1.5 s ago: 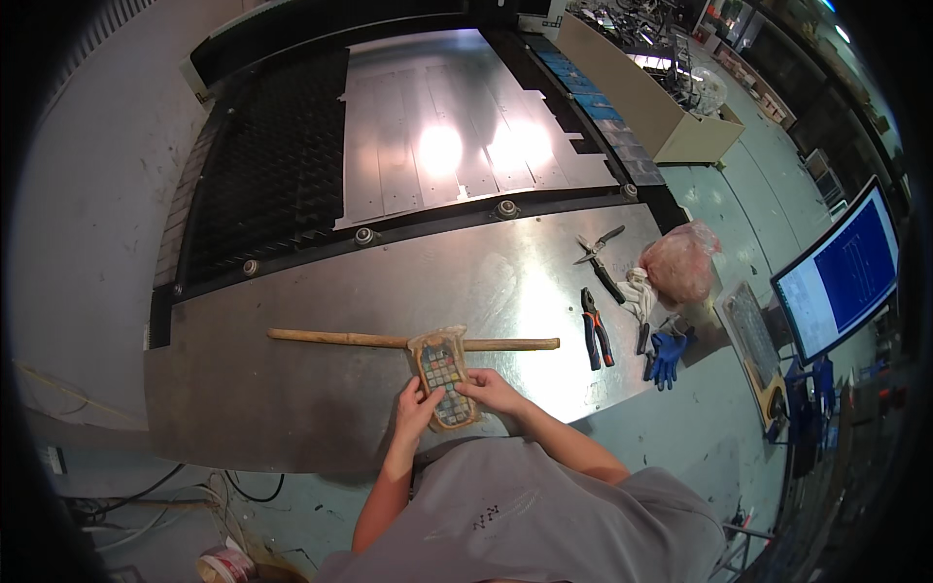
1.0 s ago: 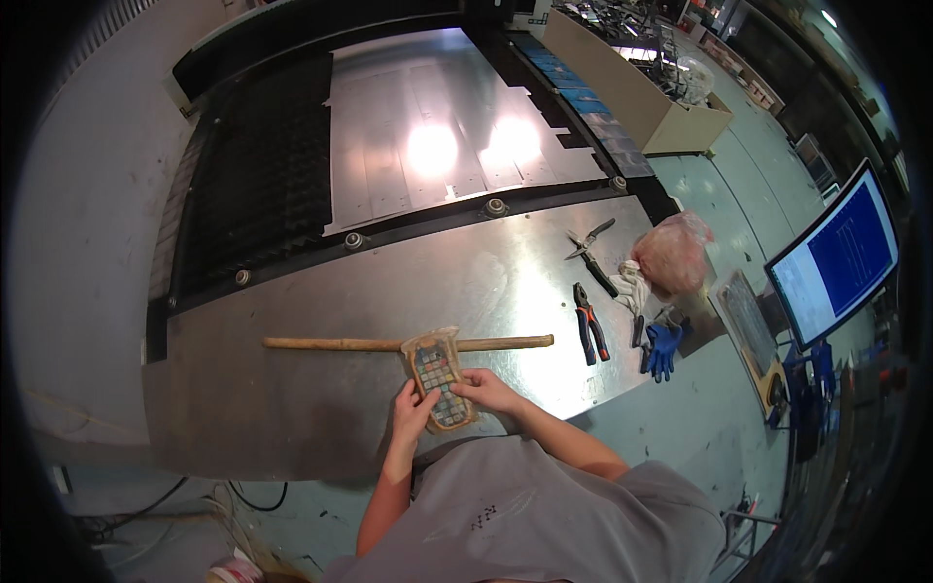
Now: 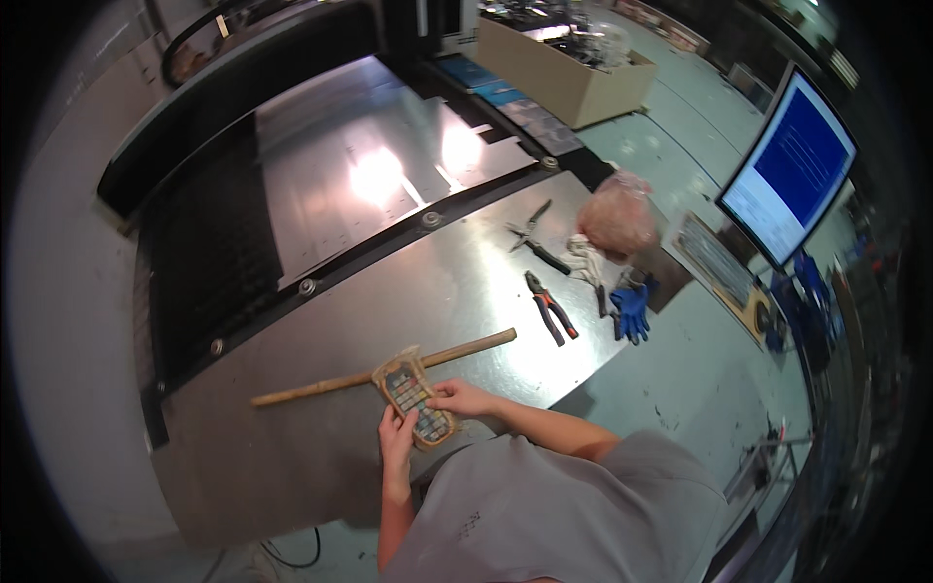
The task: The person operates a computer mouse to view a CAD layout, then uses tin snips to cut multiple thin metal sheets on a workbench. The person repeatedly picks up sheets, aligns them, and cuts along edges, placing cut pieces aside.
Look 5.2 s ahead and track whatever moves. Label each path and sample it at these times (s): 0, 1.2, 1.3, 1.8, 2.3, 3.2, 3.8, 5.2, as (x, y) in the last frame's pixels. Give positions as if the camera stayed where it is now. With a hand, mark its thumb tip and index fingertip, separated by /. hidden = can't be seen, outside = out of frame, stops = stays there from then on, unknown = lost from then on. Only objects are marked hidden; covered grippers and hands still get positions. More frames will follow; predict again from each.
plastic-wrapped remote control: (414, 399) (419, 398) (420, 397) (421, 398) (421, 398) (477, 387) (497, 390) (497, 390)
left hand: (414, 411)/(406, 397) (423, 408)/(414, 396) (423, 408)/(414, 396) (424, 407)/(415, 396) (423, 406)/(414, 396) (460, 396)/(446, 383) (576, 355)/(567, 332) (564, 379)/(561, 362)
right hand: (425, 404)/(420, 403) (437, 398)/(427, 397) (437, 399)/(428, 398) (437, 399)/(429, 398) (438, 397)/(428, 395) (669, 306)/(672, 292) (740, 317)/(748, 305) (741, 317)/(750, 304)

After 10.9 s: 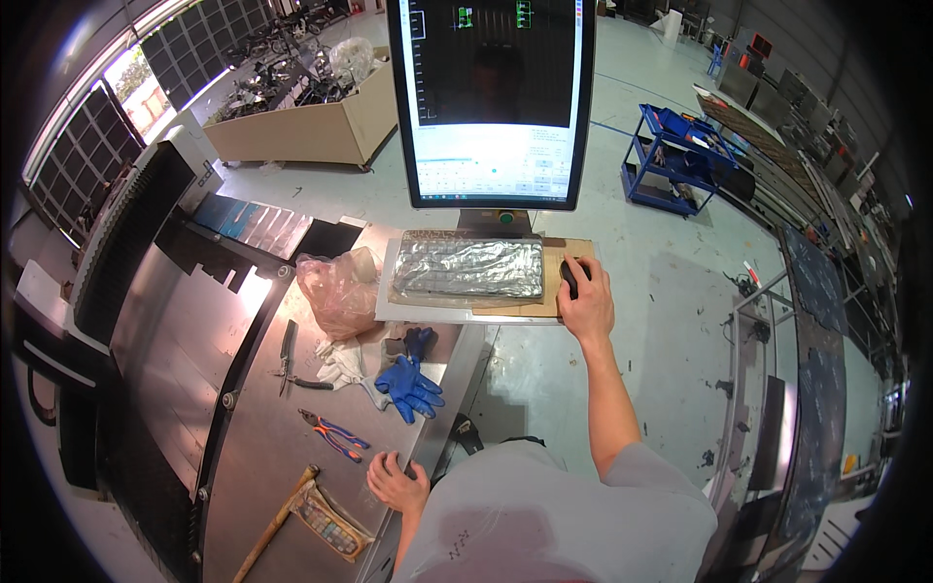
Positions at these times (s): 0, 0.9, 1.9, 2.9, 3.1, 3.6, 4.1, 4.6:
right hand: (566, 285)/(568, 257) (568, 284)/(571, 258) (569, 283)/(571, 257) (570, 283)/(573, 257) (569, 283)/(571, 257) (579, 276)/(581, 251) (582, 268)/(584, 243) (580, 261)/(585, 238)

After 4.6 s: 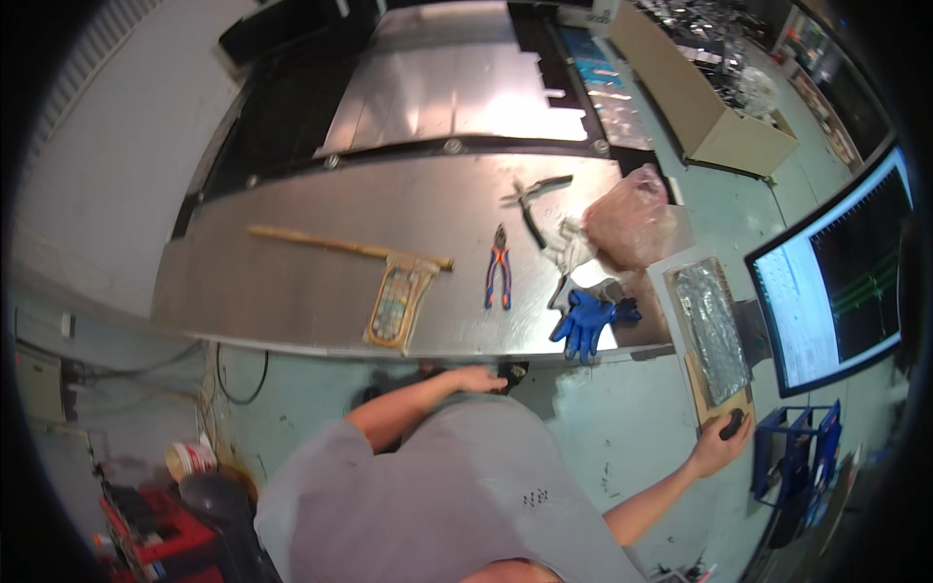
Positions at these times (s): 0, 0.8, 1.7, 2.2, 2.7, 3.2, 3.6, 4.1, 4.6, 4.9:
plastic-wrapped remote control: (397, 302) (428, 302) (415, 293) (416, 292) (427, 297) (417, 364) (414, 348) (382, 330) (365, 302) (365, 302)
left hand: (505, 390)/(494, 391) (430, 334)/(408, 305) (416, 315)/(418, 303) (419, 315)/(421, 304) (429, 319)/(426, 303) (430, 389)/(420, 378) (419, 371)/(413, 351) (391, 348)/(392, 332) (354, 217)/(356, 219) (364, 146)/(369, 155)
right hand: (731, 419)/(750, 413) (438, 336)/(436, 318) (427, 327)/(435, 307) (430, 329)/(437, 307) (447, 333)/(450, 316) (447, 392)/(434, 375) (438, 379)/(431, 354) (400, 360)/(402, 341) (431, 354)/(433, 355) (444, 348)/(445, 341)

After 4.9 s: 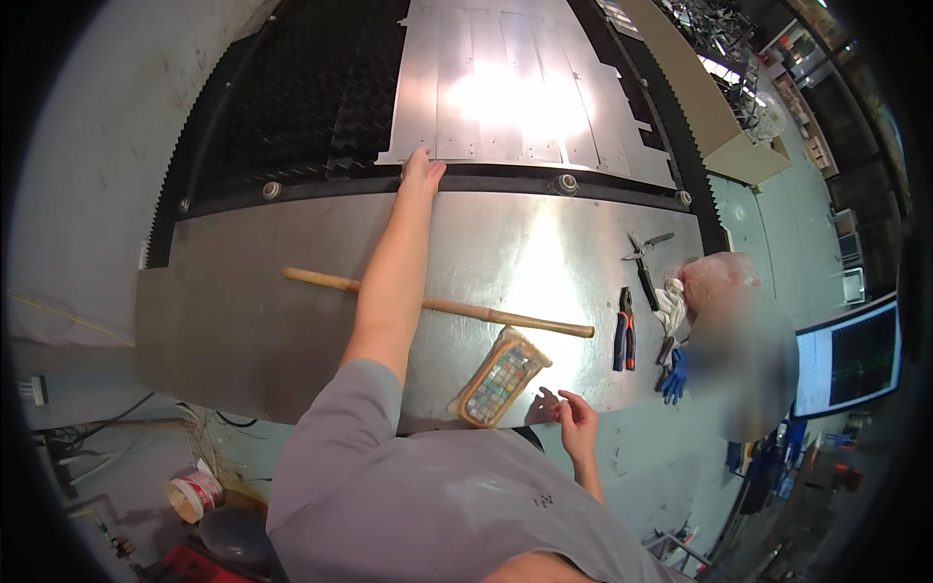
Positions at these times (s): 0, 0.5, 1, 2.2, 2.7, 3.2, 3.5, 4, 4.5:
long thin metal strip: (420, 86) (428, 81) (426, 73) (434, 63) (426, 70) (419, 69) (420, 67) (458, 63) (456, 60)
left hand: (426, 146)/(423, 155) (401, 150)/(397, 170) (403, 142)/(406, 140) (434, 176)/(431, 172) (418, 170)/(420, 167) (432, 135)/(440, 142) (433, 123)/(434, 122) (469, 137)/(466, 130) (445, 128)/(447, 111)
right hand: (562, 402)/(557, 393) (562, 342)/(551, 329) (562, 349)/(555, 336) (467, 120)/(469, 120) (457, 135)/(459, 136) (452, 141)/(454, 140) (515, 183)/(528, 175) (571, 295)/(576, 281) (558, 295)/(561, 283)

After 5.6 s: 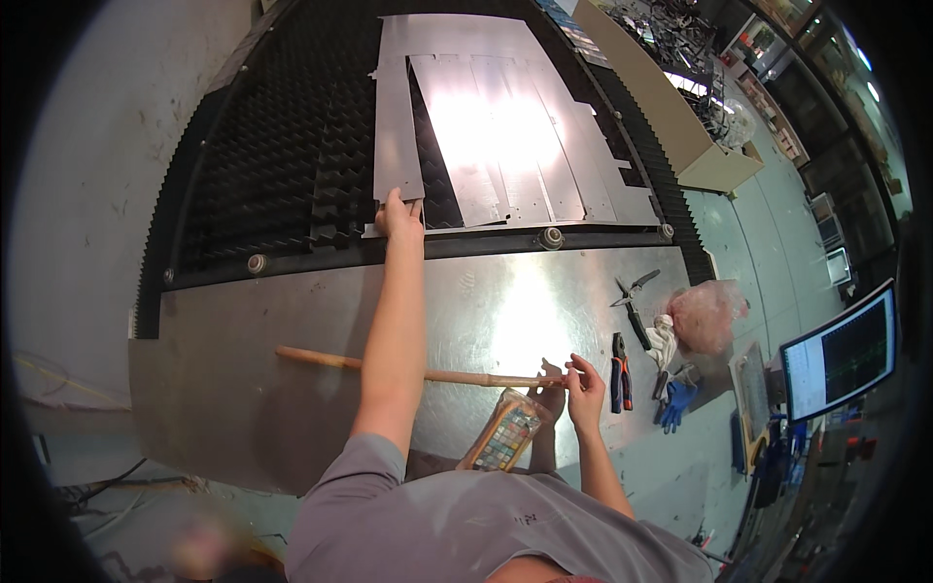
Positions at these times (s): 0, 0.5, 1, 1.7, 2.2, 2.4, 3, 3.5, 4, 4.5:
long thin metal strip: (395, 127) (389, 34) (290, 80) (359, 192) (361, 206) (335, 208) (301, 190) (308, 193) stops
large laser-cut metal sheet: (500, 125) (524, 136) (527, 156) (505, 159) (487, 154) (483, 153) stops
dark-handled tin snips: (633, 302) (633, 302) (633, 302) (643, 291) (488, 145) (413, 113) (366, 140) stops
left hand: (394, 184)/(392, 185) (338, 36)/(347, 36) (229, 107)/(239, 109) (354, 274)/(354, 267) (361, 307)/(361, 300) (308, 303)/(307, 299) (251, 284)/(252, 279) (262, 297)/(261, 294) (266, 302)/(265, 302) (265, 302)/(265, 303)
right hand: (569, 371)/(571, 357) (576, 386)/(579, 373) (613, 345)/(634, 330) (645, 307)/(655, 289) (502, 162)/(503, 148) (413, 117)/(412, 127) (356, 144)/(355, 145) (357, 135)/(357, 145) (356, 141)/(358, 158) (358, 137)/(361, 154)

